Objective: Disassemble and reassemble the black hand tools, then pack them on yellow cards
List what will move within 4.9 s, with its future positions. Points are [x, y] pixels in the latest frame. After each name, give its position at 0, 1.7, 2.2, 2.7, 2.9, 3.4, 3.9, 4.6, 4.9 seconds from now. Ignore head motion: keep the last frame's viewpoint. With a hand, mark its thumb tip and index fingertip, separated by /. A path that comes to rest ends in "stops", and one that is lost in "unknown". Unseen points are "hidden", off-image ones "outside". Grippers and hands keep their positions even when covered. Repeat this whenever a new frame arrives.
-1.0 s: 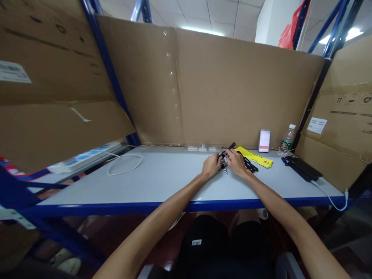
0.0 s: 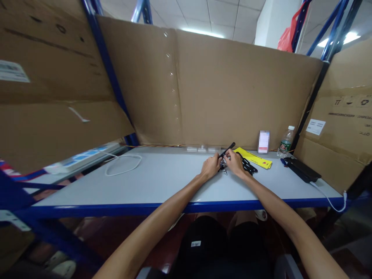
black two-handled hand tool: [225, 153] [207, 148] [225, 160] [235, 165] stops
pile of small black and metal parts: [223, 167] [223, 167] [223, 167] [223, 167] [223, 167] [224, 166] [224, 164] [217, 165] [216, 166]
left hand: [220, 158]/[219, 159] [205, 152]/[204, 155] [224, 161]/[226, 160] [241, 169]/[239, 168] [242, 171]/[241, 172] [228, 174]/[225, 158] [228, 169]/[227, 161] [230, 167]/[222, 162] [229, 167]/[222, 164]
right hand: [225, 156]/[224, 155] [250, 148]/[247, 148] [251, 149]/[249, 149] [249, 149]/[247, 148] [248, 149]/[246, 148] [250, 149]/[247, 149] [249, 150]/[247, 149] stops

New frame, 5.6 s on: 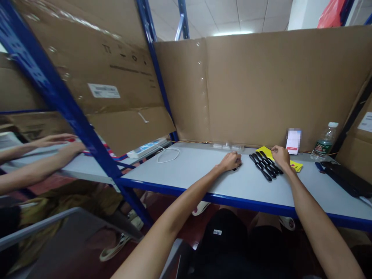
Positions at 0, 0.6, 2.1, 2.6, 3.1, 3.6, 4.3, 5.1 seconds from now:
pile of small black and metal parts: [235, 164] [230, 163] [226, 163] stops
left hand: [240, 161]/[240, 162] [236, 166]/[233, 158] [200, 128]/[199, 114] [232, 129]/[237, 114] [230, 143]/[233, 133] [232, 146]/[232, 137] [231, 158]/[232, 157] [230, 156]/[229, 157]

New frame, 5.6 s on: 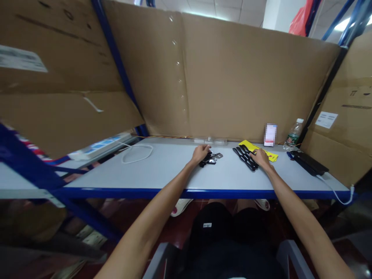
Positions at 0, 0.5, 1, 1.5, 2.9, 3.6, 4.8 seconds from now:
black two-handled hand tool: [251, 153] [253, 151] [251, 154] [246, 157] [235, 161] stops
left hand: [209, 146]/[211, 148] [209, 149]/[211, 149] [211, 150]/[212, 152] [208, 148]/[211, 149] [218, 157]/[219, 152] [219, 154]/[217, 153] [229, 163]/[231, 161]
right hand: [251, 153]/[253, 153] [255, 153]/[254, 153] [249, 152]/[248, 152] [247, 159]/[243, 158] [236, 162]/[238, 158] [238, 163]/[241, 161] [240, 152]/[243, 149]

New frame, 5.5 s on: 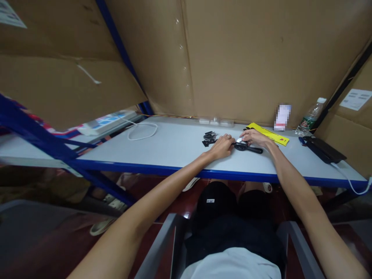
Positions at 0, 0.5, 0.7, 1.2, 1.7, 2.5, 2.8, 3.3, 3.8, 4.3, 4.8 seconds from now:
black two-handled hand tool: [240, 146] [240, 146] [240, 146] [240, 146] [239, 144] [240, 141] [238, 141] [237, 140] [236, 135] [236, 134] [237, 140]
left hand: [231, 146]/[235, 145] [231, 147]/[235, 144] [232, 146]/[235, 144] [231, 146]/[234, 144] [231, 145]/[234, 144] [230, 145]/[233, 141] [234, 144]/[233, 141] [233, 143]/[230, 143] [228, 137]/[229, 136] [230, 137]/[231, 135] [235, 143]/[230, 148]
right hand: [241, 140]/[239, 138] [240, 142]/[237, 142] [240, 142]/[239, 142] [240, 146]/[236, 142] [240, 150]/[238, 144] [239, 148]/[243, 144] [239, 146]/[241, 144] [237, 145]/[241, 144] [241, 136]/[240, 136] [240, 136]/[240, 137] [237, 148]/[245, 149]

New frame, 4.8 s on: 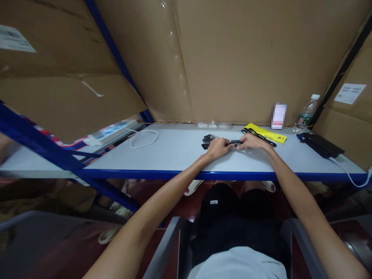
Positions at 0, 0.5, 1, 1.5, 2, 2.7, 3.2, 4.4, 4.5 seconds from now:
black two-handled hand tool: [235, 143] [235, 145] [235, 146] [236, 147] stops
small metal jaw piece: hidden hidden [237, 149] [237, 150] [239, 150] [241, 137] [238, 143] [237, 148] [237, 149]
right hand: [236, 152]/[244, 151] [236, 151]/[239, 149] [236, 151]/[240, 148] [236, 151]/[240, 148] [238, 145]/[239, 148] [242, 136]/[245, 137] [237, 142]/[239, 141] [238, 151]/[237, 149] [238, 151]/[236, 149]

